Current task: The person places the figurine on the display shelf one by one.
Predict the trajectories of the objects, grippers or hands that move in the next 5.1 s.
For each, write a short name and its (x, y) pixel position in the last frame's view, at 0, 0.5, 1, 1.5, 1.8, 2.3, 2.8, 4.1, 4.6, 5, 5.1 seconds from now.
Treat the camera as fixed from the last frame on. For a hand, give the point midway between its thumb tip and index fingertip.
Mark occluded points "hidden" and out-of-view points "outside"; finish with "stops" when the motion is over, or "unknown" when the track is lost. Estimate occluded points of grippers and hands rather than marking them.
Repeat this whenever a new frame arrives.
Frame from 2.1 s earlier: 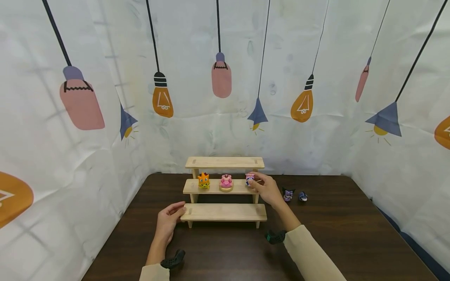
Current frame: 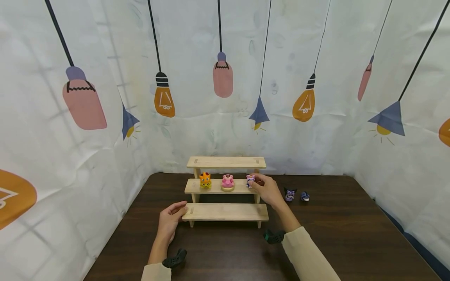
right hand: (242, 180) (244, 179) (258, 181) (281, 184) (295, 185) (307, 190) (303, 195) (299, 195) stops

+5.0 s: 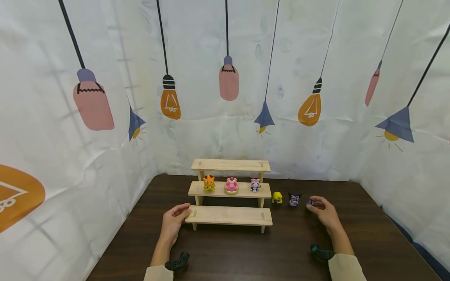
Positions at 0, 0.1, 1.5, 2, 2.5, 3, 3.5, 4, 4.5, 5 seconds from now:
small dark blue figurine: (309, 203) (309, 203) (308, 196) (298, 192) (286, 191) (269, 195) (253, 203) (236, 212) (224, 211) (217, 210)
right hand: (304, 203) (304, 203) (302, 195) (292, 191) (280, 191) (262, 197) (245, 204) (228, 212) (215, 213) (207, 210)

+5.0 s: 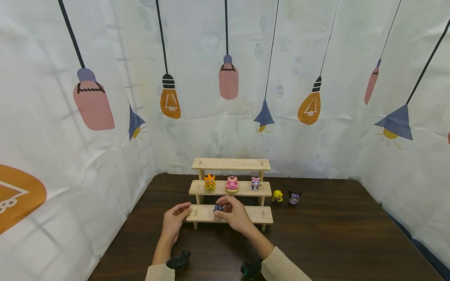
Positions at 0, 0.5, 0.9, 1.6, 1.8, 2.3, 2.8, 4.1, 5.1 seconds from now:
small dark blue figurine: (218, 208) (212, 208) (209, 209) stops
right hand: (208, 209) (202, 210) (198, 210) (196, 211) (196, 211) (196, 211) (196, 211) (223, 219) (291, 194)

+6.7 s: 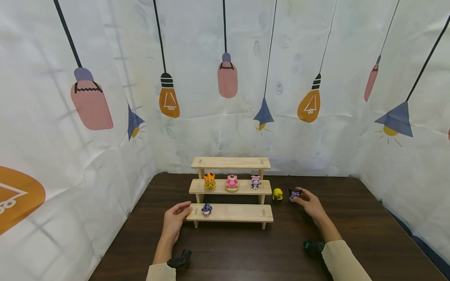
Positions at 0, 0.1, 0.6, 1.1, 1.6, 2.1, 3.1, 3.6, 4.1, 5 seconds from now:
purple figurine with black ears: (295, 195) (295, 195) (295, 195) (295, 195) (295, 195) (296, 196) (296, 198) (293, 193) (290, 189) (268, 194)
right hand: (289, 194) (289, 195) (289, 195) (289, 194) (289, 195) (290, 195) (290, 197) (288, 192) (284, 187) (261, 194)

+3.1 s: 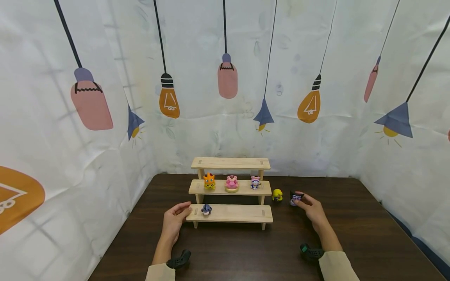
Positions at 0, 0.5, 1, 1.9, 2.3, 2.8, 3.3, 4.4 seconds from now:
purple figurine with black ears: (295, 199) (293, 194) (290, 189) (268, 195) (258, 199) (246, 205) (235, 209) (228, 208)
right hand: (290, 197) (288, 192) (284, 188) (261, 194) (250, 198) (238, 204) (228, 208) (220, 207)

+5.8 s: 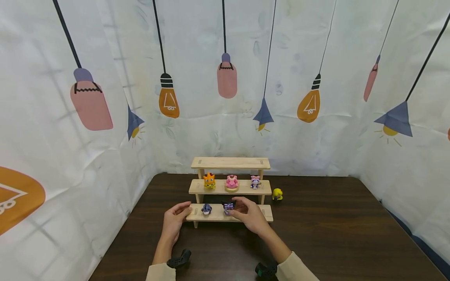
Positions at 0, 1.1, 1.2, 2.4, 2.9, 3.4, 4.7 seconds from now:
right hand: (224, 207) (280, 195) (281, 193) (273, 193) (272, 193) (272, 193) (277, 195)

